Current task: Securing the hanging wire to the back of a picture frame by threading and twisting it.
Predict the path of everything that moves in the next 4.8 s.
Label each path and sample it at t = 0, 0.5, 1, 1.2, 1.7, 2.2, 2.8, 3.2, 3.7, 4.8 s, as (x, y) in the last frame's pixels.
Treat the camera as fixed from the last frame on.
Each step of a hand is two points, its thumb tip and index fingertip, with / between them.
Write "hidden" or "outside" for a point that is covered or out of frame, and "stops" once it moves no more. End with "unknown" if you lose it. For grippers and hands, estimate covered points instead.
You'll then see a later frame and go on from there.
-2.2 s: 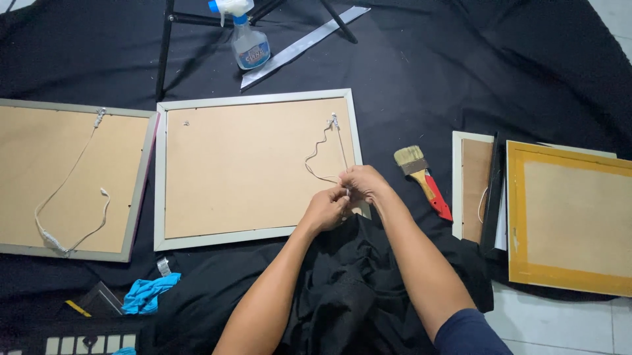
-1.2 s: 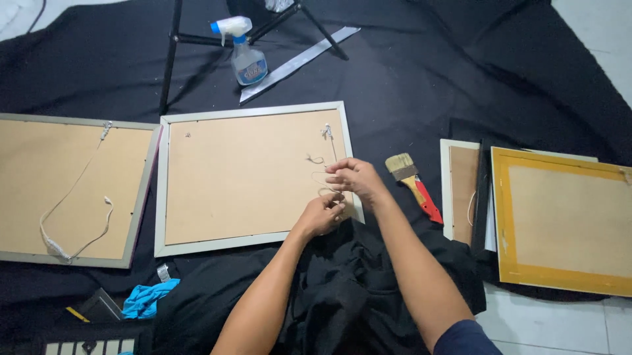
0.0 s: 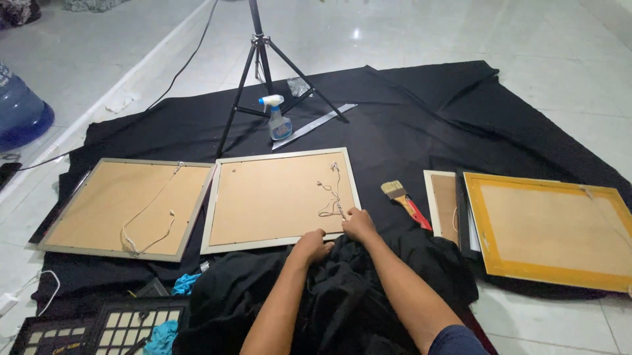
white hanging cord: (334, 202) (334, 202) (334, 202) (334, 202) (327, 180) (330, 179) (329, 173) (324, 187) (333, 181) (334, 178)
left hand: (332, 244)/(322, 235) (325, 248)/(316, 240) (322, 266)/(319, 265) (332, 245)/(323, 247) (322, 197)/(326, 193) (324, 191)/(325, 184) (336, 192)/(340, 184) (335, 183)/(342, 185) (321, 175)/(325, 175) (347, 196)/(353, 189)
right hand: (342, 222)/(349, 214) (322, 216)/(325, 211) (353, 193)/(351, 190) (350, 186)/(350, 185) (343, 193)/(344, 193) (339, 196)/(337, 197) (333, 179)/(333, 184) (322, 169)/(322, 174) (346, 190)/(348, 192) (347, 181)/(347, 178)

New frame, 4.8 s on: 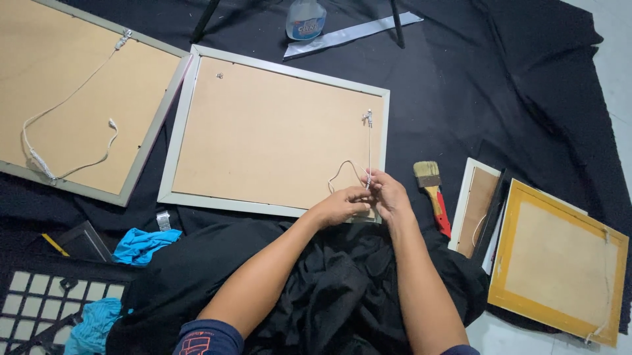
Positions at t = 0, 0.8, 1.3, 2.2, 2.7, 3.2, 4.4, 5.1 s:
white hanging cord: (357, 174) (394, 167) (341, 178) (337, 188) (381, 170) (369, 188) (367, 173) (337, 180)
right hand: (370, 177)/(368, 167) (405, 163)/(404, 160) (380, 184)/(380, 180) (374, 194)/(372, 192) (400, 153)/(394, 156) (381, 177)/(382, 171) (415, 176)/(391, 149) (371, 191)/(373, 184)

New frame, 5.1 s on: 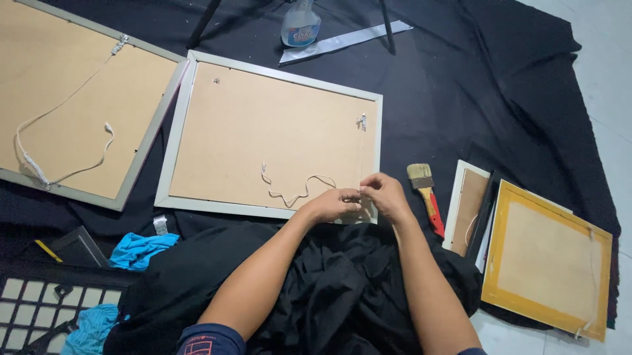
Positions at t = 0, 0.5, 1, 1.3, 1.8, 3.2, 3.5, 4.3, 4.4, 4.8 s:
light grey picture frame: (274, 140) (274, 140) (274, 140) (274, 140) (274, 140) (274, 140) (274, 140) (273, 155) stops
white hanging cord: (328, 181) (330, 183) (367, 159) (323, 158) (330, 178) (384, 180) (374, 200) (245, 243) (232, 261) (234, 237)
left hand: (358, 213)/(362, 204) (357, 210)/(364, 202) (358, 208)/(361, 200) (355, 206)/(349, 175) (353, 215)/(351, 182) (354, 205)/(349, 177) (346, 185)/(344, 163) (179, 147)/(183, 127) (145, 143)/(143, 121) (156, 143)/(142, 125)
right hand: (361, 191)/(362, 185) (367, 190)/(362, 184) (395, 144)/(401, 81) (385, 142)/(380, 106) (363, 199)/(367, 198) (447, 157)/(444, 161) (462, 194)/(463, 151) (355, 249)/(357, 238) (353, 251)/(356, 239) (350, 251)/(353, 238)

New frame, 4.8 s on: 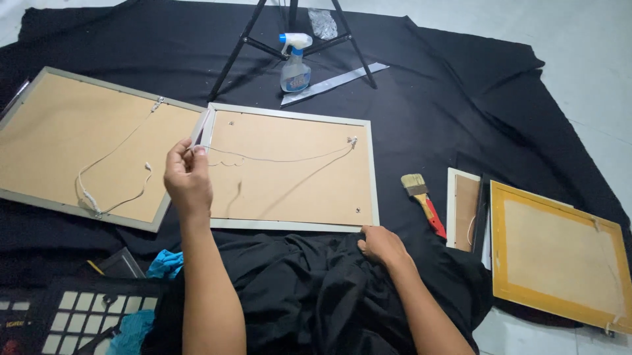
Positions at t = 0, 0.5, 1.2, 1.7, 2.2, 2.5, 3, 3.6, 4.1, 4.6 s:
light grey picture frame: (286, 170) (285, 172) (283, 176) (288, 176) (303, 180) (299, 179) (283, 188) (270, 199) (277, 194) (274, 193)
white hanging cord: (252, 159) (249, 163) (264, 170) stops
left hand: (201, 151)/(192, 141) (220, 184)/(196, 178) (213, 193)/(186, 195) (215, 198)/(192, 201) (218, 192)/(204, 197) (225, 191)/(204, 194) (219, 187)/(186, 188) (279, 192)/(255, 177) (267, 194)/(243, 181) (243, 192)/(209, 181)
right hand: (362, 243)/(364, 233) (360, 240)/(364, 232) (360, 230)/(357, 222) (359, 221)/(361, 219) (377, 206)/(389, 207) (379, 207)/(392, 207) (364, 231)/(378, 226) (361, 237)/(366, 236) (358, 230)/(365, 232) (357, 227)/(360, 229)

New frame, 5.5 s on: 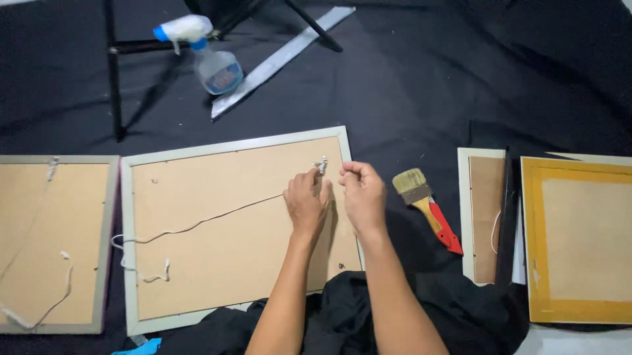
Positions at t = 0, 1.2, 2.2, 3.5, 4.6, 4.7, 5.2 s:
white hanging cord: (202, 222) (229, 221) (243, 224) (232, 227) (267, 235) (263, 237) (244, 236)
left hand: (329, 180)/(320, 171) (336, 193)/(335, 194) (323, 176)/(321, 174) (321, 177)/(321, 177) (340, 243)/(343, 238) (338, 247)/(346, 242) (309, 222)/(310, 203)
right hand: (347, 177)/(343, 168) (340, 178)/(341, 172) (332, 186)/(327, 183) (342, 185)/(336, 188) (327, 180)/(326, 190) (328, 183)/(327, 185) (349, 180)/(341, 184)

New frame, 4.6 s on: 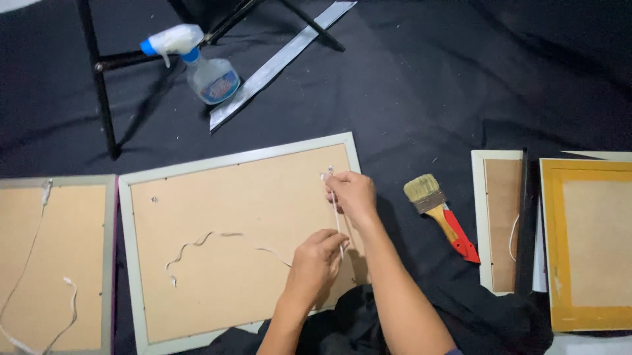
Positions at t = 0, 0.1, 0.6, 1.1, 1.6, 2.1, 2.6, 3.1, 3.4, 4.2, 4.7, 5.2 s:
white hanging cord: (262, 248) (261, 247) (249, 239) (249, 241) (262, 247) (264, 245) stops
left hand: (342, 247)/(346, 241) (340, 250)/(348, 245) (308, 226)/(310, 205) (326, 199)/(325, 188) (337, 172)/(335, 172) (334, 173)/(332, 172) (337, 169)/(334, 170) (336, 169)/(333, 171) (333, 170)/(331, 174) (332, 168)/(332, 172) (335, 178)/(331, 182) (336, 177)/(332, 180)
right hand: (327, 179)/(327, 189) (329, 182)/(328, 183) (351, 177)/(343, 181) (348, 179)/(340, 191) (348, 175)/(342, 184) (346, 172)/(341, 180) (344, 175)/(341, 173) (345, 178)/(340, 173) (345, 179)/(339, 174) (345, 180)/(337, 175) (347, 182)/(337, 176) (348, 181)/(343, 176)

